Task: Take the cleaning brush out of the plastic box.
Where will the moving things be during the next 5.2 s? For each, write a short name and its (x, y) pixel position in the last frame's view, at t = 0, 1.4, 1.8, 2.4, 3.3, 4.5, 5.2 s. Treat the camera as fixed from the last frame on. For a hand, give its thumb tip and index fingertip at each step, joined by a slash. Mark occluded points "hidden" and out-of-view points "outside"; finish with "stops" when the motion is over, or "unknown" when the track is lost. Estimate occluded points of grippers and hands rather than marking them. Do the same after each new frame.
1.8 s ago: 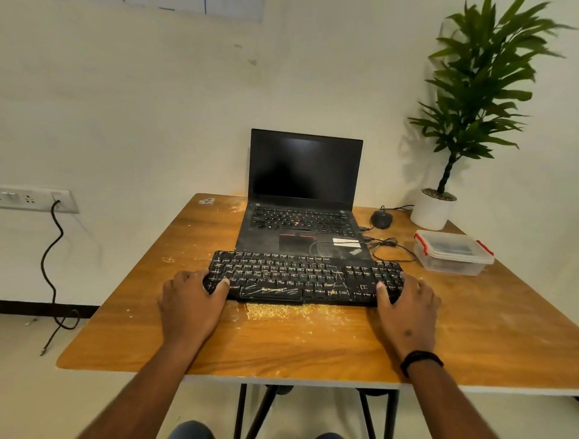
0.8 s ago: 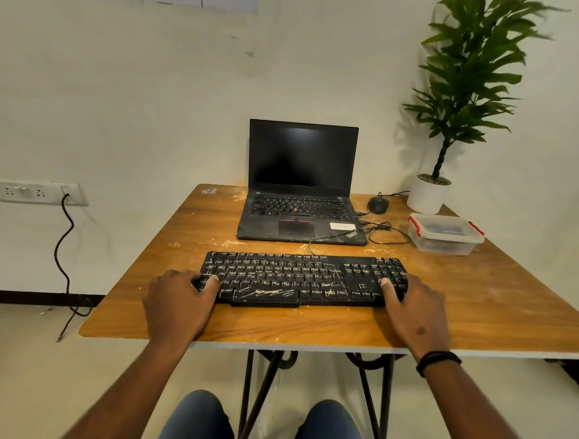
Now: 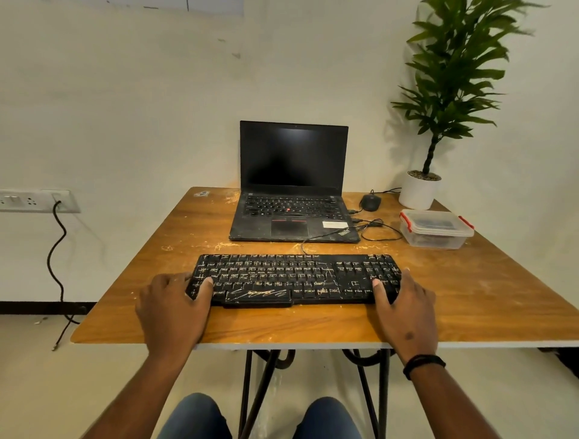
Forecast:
clear plastic box lid: (436, 223) (436, 223) (436, 222) (438, 217) (467, 280) (457, 281) (457, 281)
black cleaning brush: hidden (431, 226) (431, 226) (431, 226) (431, 226) (432, 228) (416, 189)
left hand: (205, 282)/(190, 279) (406, 219)/(401, 224) (397, 223)/(396, 226) (406, 215)/(408, 214) (431, 272)/(431, 269) (426, 230)/(423, 217) (410, 196)/(411, 171)
right hand: (378, 282)/(405, 270) (467, 218)/(467, 225) (474, 228)/(473, 227) (473, 217)/(467, 224) (511, 275)/(510, 270) (443, 222)/(442, 216) (413, 197)/(413, 184)

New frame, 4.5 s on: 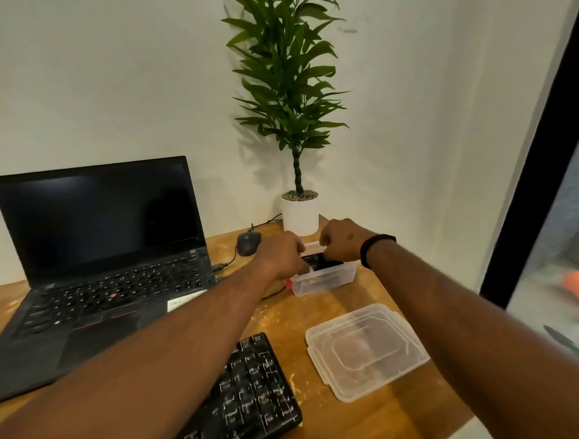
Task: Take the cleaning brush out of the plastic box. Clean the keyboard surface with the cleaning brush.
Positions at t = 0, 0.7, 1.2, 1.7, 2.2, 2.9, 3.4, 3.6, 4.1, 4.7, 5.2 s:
black cleaning brush: (318, 261) (268, 228) outside outside outside outside outside outside outside outside outside
left hand: (310, 269)/(303, 251) (252, 246)/(249, 206) outside unknown
right hand: (325, 254)/(324, 244) (261, 244)/(259, 223) outside unknown

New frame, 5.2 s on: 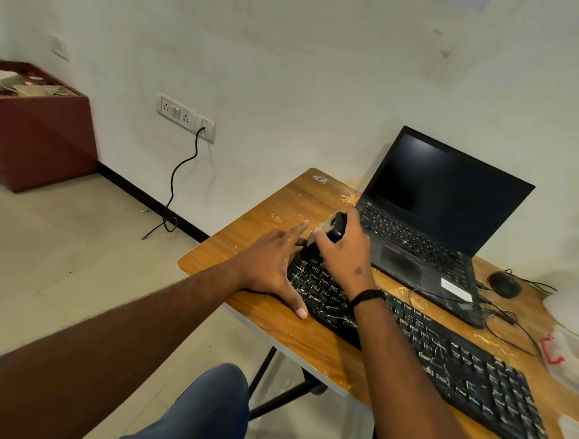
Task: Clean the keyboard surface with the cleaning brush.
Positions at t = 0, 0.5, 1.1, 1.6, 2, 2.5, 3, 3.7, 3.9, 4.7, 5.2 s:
black cleaning brush: (327, 234) (327, 236) (331, 239) (334, 244) (340, 239) (338, 244) (334, 246) (331, 244) (331, 244) (322, 248) (326, 252)
right hand: (319, 226)/(332, 218) (318, 231)/(328, 222) (320, 236)/(335, 223) (326, 240)/(339, 229) (329, 238)/(342, 225) (331, 238)/(343, 227) (327, 239)/(339, 231) (324, 238)/(336, 229) (321, 237)/(335, 227) (310, 243)/(324, 233) (314, 247)/(322, 238)

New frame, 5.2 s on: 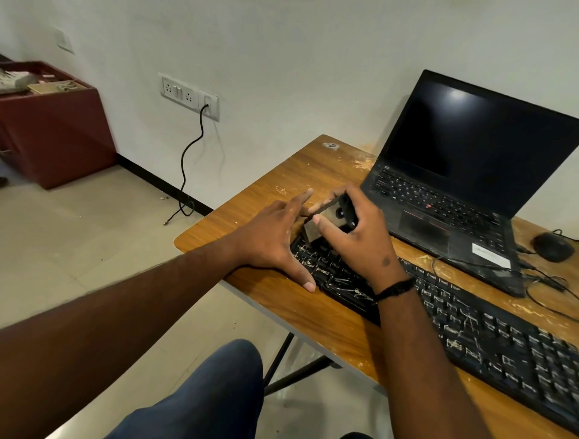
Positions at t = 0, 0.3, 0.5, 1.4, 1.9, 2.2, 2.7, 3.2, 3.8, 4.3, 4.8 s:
black cleaning brush: (329, 220) (335, 220) (325, 219) (335, 220) (327, 225) (341, 221) (335, 234) (337, 235) (319, 228) (324, 237) (335, 234)
left hand: (313, 288)/(312, 189) (313, 286)/(313, 189) (314, 289)/(313, 189) (313, 288)/(313, 189) (314, 289)/(313, 189) (312, 287)/(312, 190) (301, 284)/(308, 189) stops
right hand: (315, 216)/(324, 203) (323, 213)/(333, 204) (310, 216)/(320, 202) (325, 213)/(333, 199) (315, 218)/(327, 207) (330, 210)/(340, 202) (327, 219)/(339, 213) (328, 221)/(344, 217) (309, 213)/(325, 206) (313, 224)/(328, 222) (324, 221)/(339, 219)

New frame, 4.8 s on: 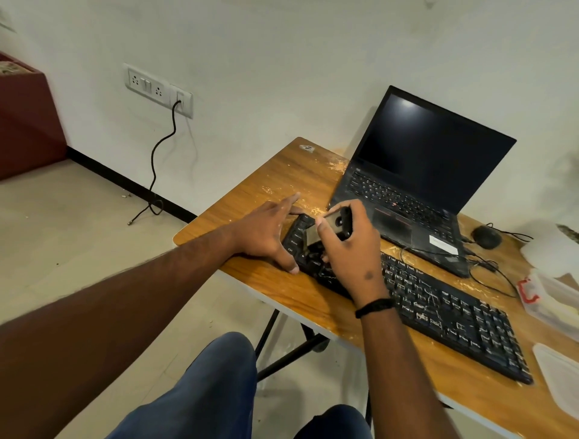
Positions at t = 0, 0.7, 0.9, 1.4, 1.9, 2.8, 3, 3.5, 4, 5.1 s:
black cleaning brush: (328, 229) (331, 229) (321, 232) (328, 220) (337, 211) (372, 201) (379, 208) (369, 213) (354, 214) (337, 206)
left hand: (297, 272)/(299, 194) (298, 271)/(300, 193) (300, 274)/(300, 193) (299, 272)/(300, 193) (301, 272)/(301, 193) (308, 281)/(309, 194) stops
right hand: (319, 217)/(331, 215) (329, 213)/(338, 216) (317, 217)/(326, 220) (329, 205)/(336, 209) (340, 195)/(346, 200) (374, 184)/(383, 190) (380, 191)/(391, 194) (366, 201)/(375, 204) (353, 200)/(361, 200) (330, 192)/(339, 188)

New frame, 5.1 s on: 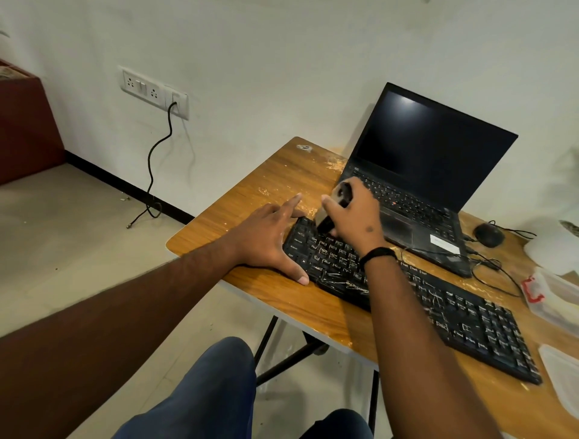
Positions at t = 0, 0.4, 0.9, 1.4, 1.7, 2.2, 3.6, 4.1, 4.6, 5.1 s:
black cleaning brush: (334, 207) (353, 213) (345, 211) (322, 206) (335, 206) (353, 209) (324, 222) (336, 224) (344, 226) (338, 216)
right hand: (326, 193)/(336, 188) (345, 201)/(354, 194) (336, 199)/(347, 193) (312, 192)/(323, 187) (327, 194)/(339, 187) (350, 193)/(361, 193) (320, 206)/(329, 208) (328, 212)/(338, 211) (336, 211)/(347, 211) (333, 199)/(342, 197)

